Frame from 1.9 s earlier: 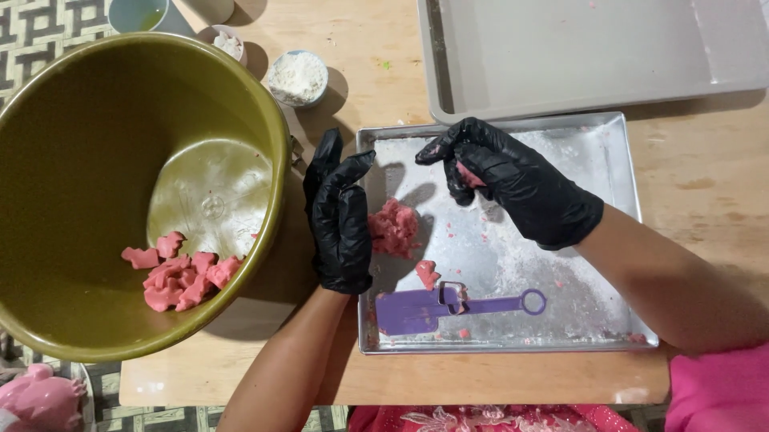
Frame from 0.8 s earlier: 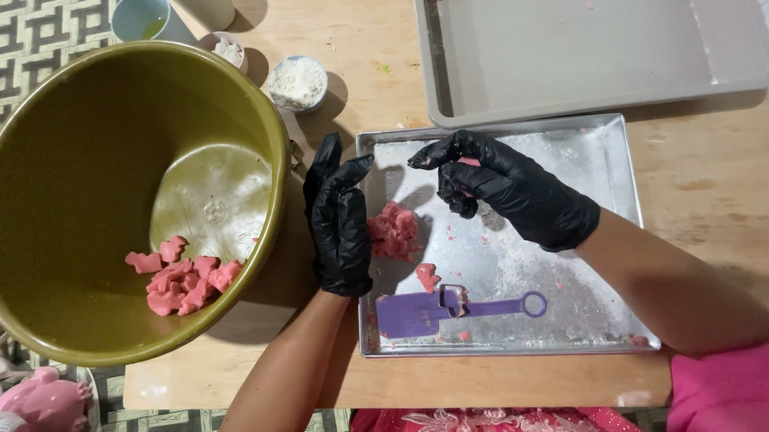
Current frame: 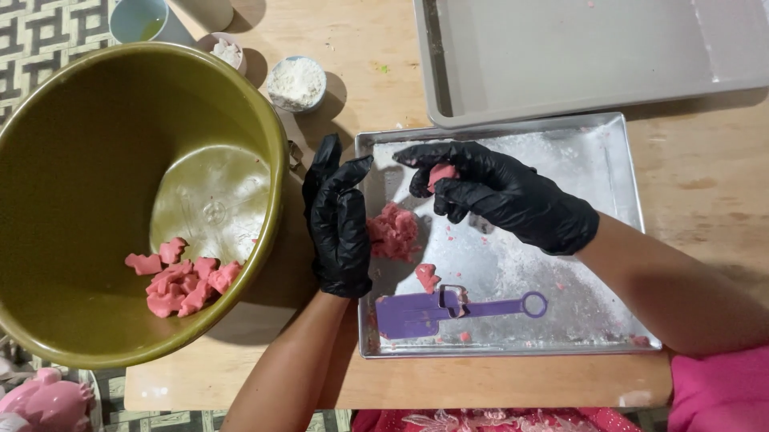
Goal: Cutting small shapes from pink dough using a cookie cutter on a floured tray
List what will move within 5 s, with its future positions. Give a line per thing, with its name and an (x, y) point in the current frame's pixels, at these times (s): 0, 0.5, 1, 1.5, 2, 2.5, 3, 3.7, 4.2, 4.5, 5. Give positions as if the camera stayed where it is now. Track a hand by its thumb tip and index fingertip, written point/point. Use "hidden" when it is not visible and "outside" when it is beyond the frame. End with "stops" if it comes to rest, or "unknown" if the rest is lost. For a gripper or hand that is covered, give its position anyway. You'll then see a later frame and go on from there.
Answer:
small pink dough ball: (442, 176) (452, 174) (471, 174) (466, 168) (462, 170) (452, 161) (454, 172) (464, 172) (451, 177) (462, 174) (481, 159)
left hand: (355, 188)/(362, 159) (357, 187)/(365, 159) (359, 186)/(364, 157) (357, 184)/(368, 156) (356, 184)/(368, 157) (324, 192)/(332, 174) (332, 205)/(340, 188) (335, 207)/(343, 190) (334, 208)/(343, 191) (336, 209)/(344, 193) (356, 185)/(369, 161)
right hand: (439, 187)/(407, 160) (432, 192)/(424, 160) (436, 192)/(436, 174) (430, 193)/(429, 163) (434, 185)/(425, 159) (452, 191)/(426, 125) (447, 207)/(426, 166) (444, 192)/(429, 180) (445, 187)/(418, 182) (442, 196)/(426, 179) (450, 175)/(437, 168)

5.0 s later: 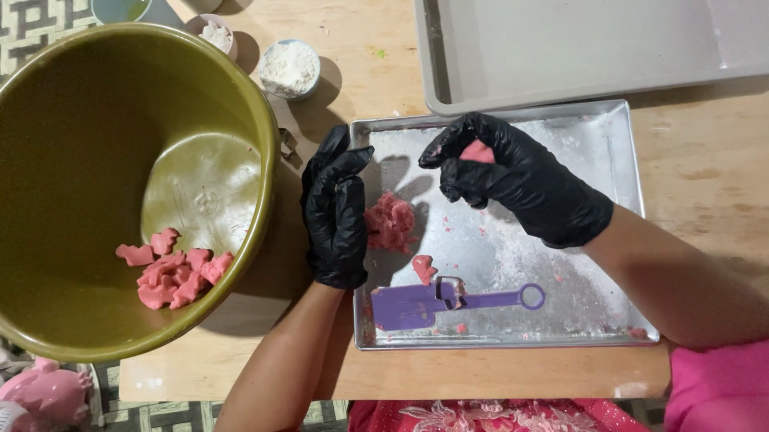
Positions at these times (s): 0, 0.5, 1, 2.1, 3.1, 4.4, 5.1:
small pink dough ball: (477, 154) (468, 166) (469, 193) (454, 147) (440, 165) (489, 169) (461, 172)
left hand: (347, 180)/(360, 154) (350, 180)/(364, 155) (355, 179)/(366, 156) (350, 181)/(367, 158) (355, 177)/(368, 155) (356, 182)/(373, 159) (364, 180)/(377, 158)
right hand: (444, 170)/(431, 162) (437, 186)/(421, 178) (451, 167)/(437, 179) (438, 173)/(418, 110) (432, 174)/(409, 131) (488, 181)/(478, 145) (462, 196)/(451, 149)

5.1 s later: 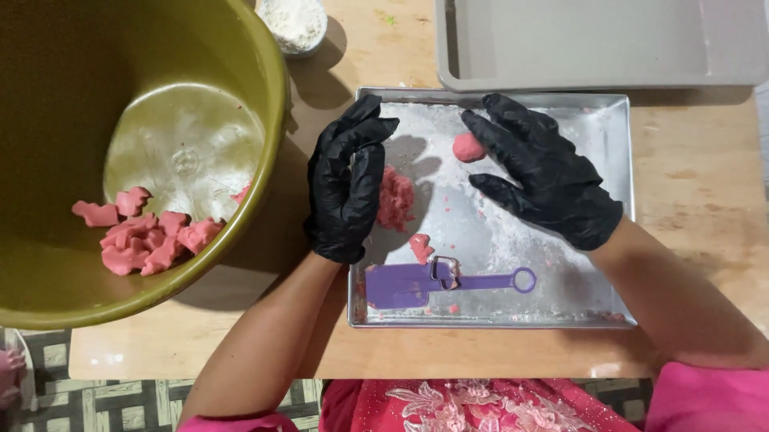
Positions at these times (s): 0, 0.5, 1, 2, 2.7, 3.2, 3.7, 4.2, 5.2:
purple plastic spatula: (424, 284) (424, 284) (423, 289) (506, 152) (505, 140) (482, 140) (485, 158) (485, 150) (481, 161)
small metal cookie cutter: (445, 272) (445, 272) (448, 278) (434, 285) stops
right hand: (467, 172)/(463, 122) (464, 199)/(461, 127) (474, 291)/(443, 253) (533, 186)/(514, 136) (545, 178)/(516, 125) (526, 174)/(490, 121) (525, 177)/(477, 145) (513, 190)/(487, 142) (505, 192)/(475, 152)

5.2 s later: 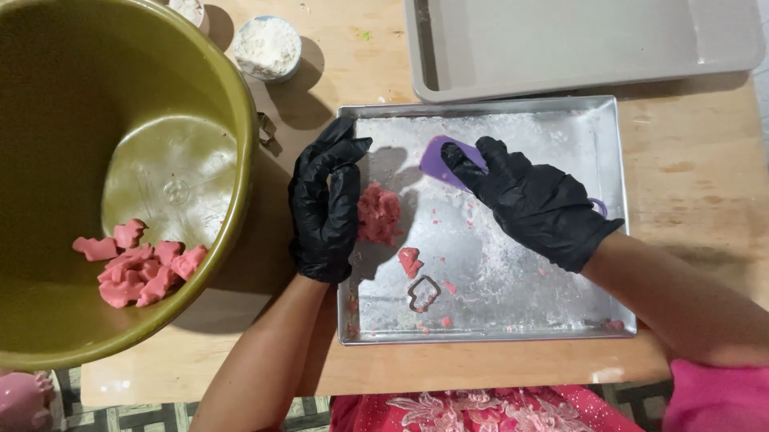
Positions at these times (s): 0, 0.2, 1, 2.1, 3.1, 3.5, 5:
small pink dough ball: hidden hidden (439, 197) hidden hidden (452, 202) (458, 203)
purple plastic spatula: (458, 166) (461, 166) (442, 189) (447, 220) (442, 220) (472, 206) (487, 202)
left hand: (353, 161)/(362, 139) (350, 161)/(360, 139) (415, 197)/(418, 153) (413, 198)/(422, 163) (405, 197)/(412, 164) (440, 232)/(459, 208) (429, 234)/(439, 204)
right hand: (486, 194)/(452, 157) (489, 198)/(460, 159) (474, 208)/(453, 176) (481, 249)/(456, 217) (498, 239)/(445, 215) (496, 228)/(460, 188) (503, 228)/(482, 169)

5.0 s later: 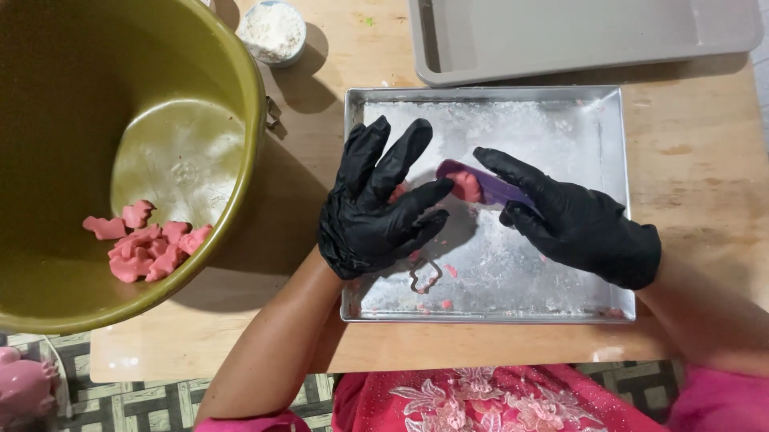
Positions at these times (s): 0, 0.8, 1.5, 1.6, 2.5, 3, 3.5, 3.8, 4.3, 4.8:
small pink dough ball: (464, 186) hidden hidden hidden (440, 221) stops
purple plastic spatula: (493, 187) (477, 194) (456, 214) (456, 214) (475, 213) (468, 216) (473, 214) (461, 222) (453, 223) (465, 211)
left hand: (436, 215)/(447, 185) (425, 194)/(430, 165) (406, 186)/(419, 155) stops
right hand: (508, 213)/(488, 154) (521, 232)/(454, 208) (511, 238)/(448, 210) (503, 235)/(441, 212) (508, 240)/(456, 212) (506, 238)/(450, 211) (511, 239)/(469, 201) (509, 232)/(445, 216) (498, 235)/(437, 213) (510, 230)/(462, 180)

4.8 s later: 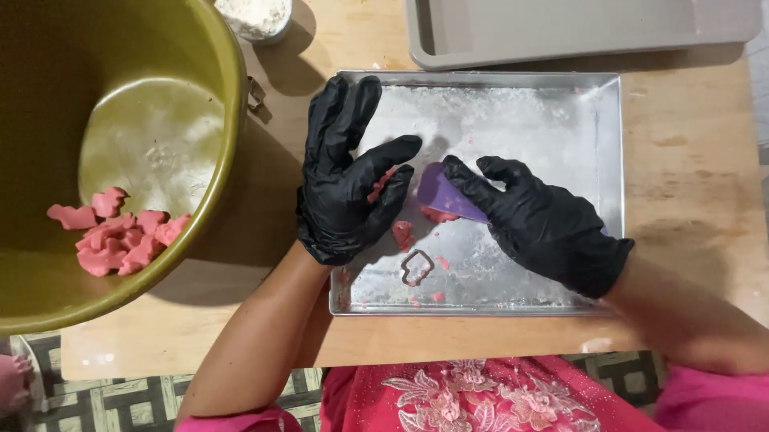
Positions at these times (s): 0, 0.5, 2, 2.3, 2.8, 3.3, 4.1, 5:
purple plastic spatula: (459, 199) (461, 205) (471, 202) (458, 206) (457, 203) (465, 201) (477, 198) (463, 210)
right hand: (504, 218)/(456, 166) (483, 234)/(456, 173) (494, 235)/(467, 190) (476, 239)/(445, 206) (470, 237)/(444, 187) (484, 235)/(460, 180) (493, 228)/(467, 175) (482, 240)/(454, 190)

